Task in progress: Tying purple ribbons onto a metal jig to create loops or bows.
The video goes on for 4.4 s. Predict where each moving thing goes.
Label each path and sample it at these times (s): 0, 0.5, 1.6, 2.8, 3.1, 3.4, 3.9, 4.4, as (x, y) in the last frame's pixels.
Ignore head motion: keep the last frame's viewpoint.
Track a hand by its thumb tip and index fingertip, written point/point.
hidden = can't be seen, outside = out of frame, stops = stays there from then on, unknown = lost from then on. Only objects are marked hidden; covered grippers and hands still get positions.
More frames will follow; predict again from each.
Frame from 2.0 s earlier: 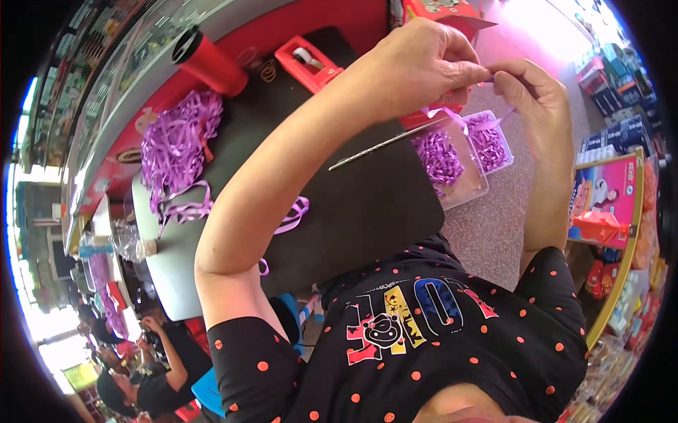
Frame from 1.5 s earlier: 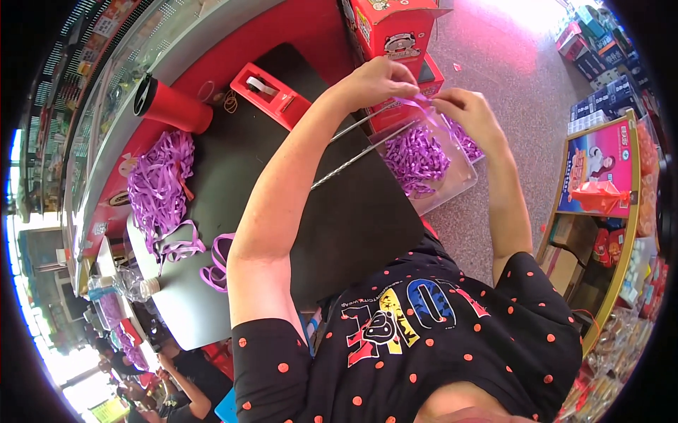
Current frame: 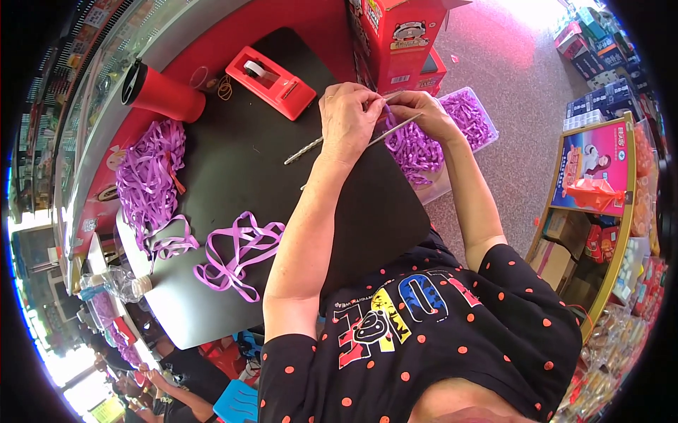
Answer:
purple ribbon: (388, 112) (387, 118) (385, 134) (422, 171) (444, 172) (374, 70) (387, 110) (396, 121)
right hand: (389, 110)/(382, 106) (400, 143)/(397, 139) (400, 161)/(401, 156) (465, 256)/(469, 242) (518, 258)/(519, 228) outside (341, 44)/(331, 40) (433, 161)/(420, 152)

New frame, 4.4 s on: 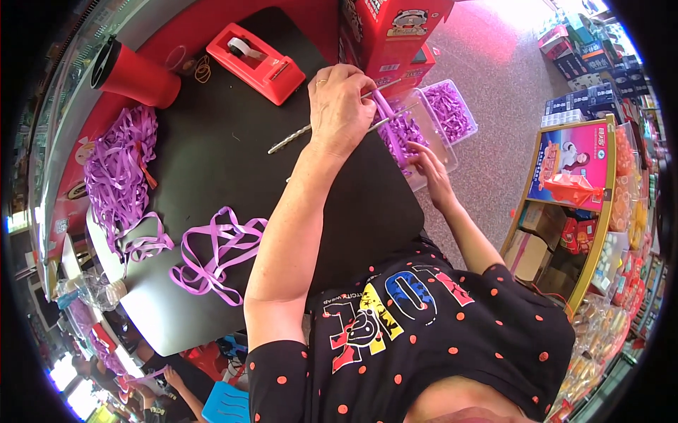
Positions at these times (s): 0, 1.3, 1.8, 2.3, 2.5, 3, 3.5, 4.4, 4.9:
purple ribbon: (386, 110) (390, 101) (384, 104) (382, 100) (384, 101) (387, 99) (387, 96) (378, 112) (384, 100)
piece of clear tape: hidden hidden hidden hidden hidden hidden (277, 43) (328, 79) (421, 120)
left hand: (365, 100)/(370, 88) (364, 95)/(358, 70) (417, 134)/(425, 132) (382, 111)/(414, 102) (379, 114)/(401, 103) (383, 115)/(407, 108) (387, 110)/(401, 107) (394, 113)/(420, 101) (422, 126)/(400, 105)
right hand: (421, 152)/(407, 142) (394, 83)/(379, 81) (411, 108)/(408, 107) (406, 88)/(404, 92) (417, 84)/(409, 88) (287, 27)/(289, 26) (269, 36)/(281, 39) (328, 69)/(333, 65) (430, 121)/(428, 122)

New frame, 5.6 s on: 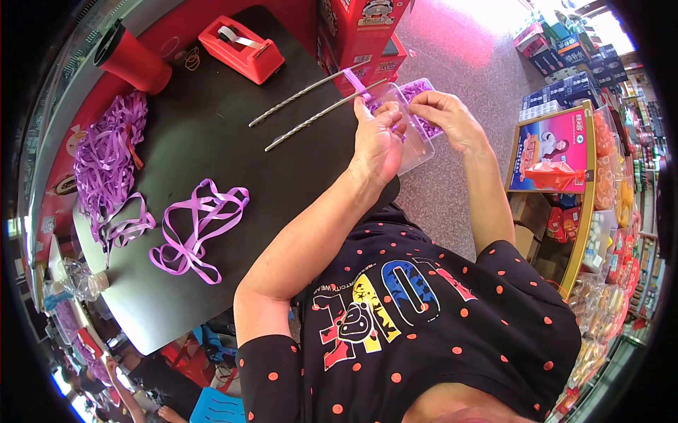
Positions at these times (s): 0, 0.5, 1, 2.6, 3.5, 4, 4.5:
piece of clear tape: (406, 105) (358, 87) (362, 90) (356, 90) (361, 83) (359, 88) (352, 93)
left hand: (397, 109)/(364, 90) (396, 103)/(367, 89) (399, 108)/(367, 88) (396, 117)/(366, 96) (397, 124)/(365, 91) (392, 121)/(370, 89) (388, 118)/(371, 91)
right hand: (413, 106)/(409, 107) (360, 82)/(365, 83) (359, 83)/(370, 83) (361, 86)/(343, 90) (370, 74)/(361, 81) (364, 81)/(357, 87) (350, 93)/(343, 99)

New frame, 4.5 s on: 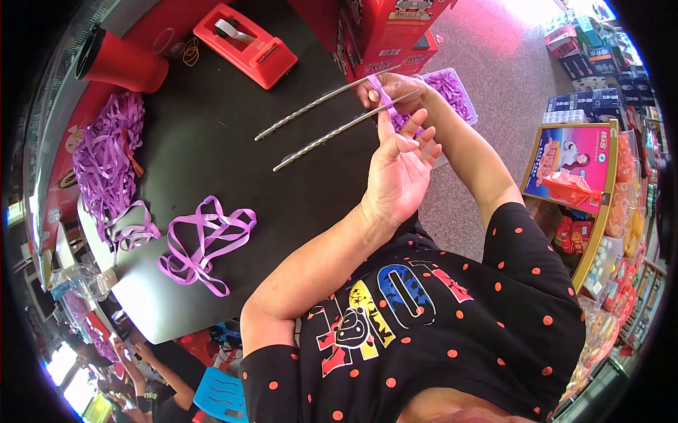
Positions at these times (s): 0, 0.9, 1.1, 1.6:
purple ribbon: (381, 93) (384, 89) (383, 86) (394, 84)
left hand: (416, 143)/(398, 100) (424, 145)/(396, 96) (421, 143)/(394, 94) (435, 138)/(408, 106)
right hand: (374, 95)/(365, 100) (396, 82)/(403, 77) (390, 80)/(398, 77) (385, 78)/(375, 70)

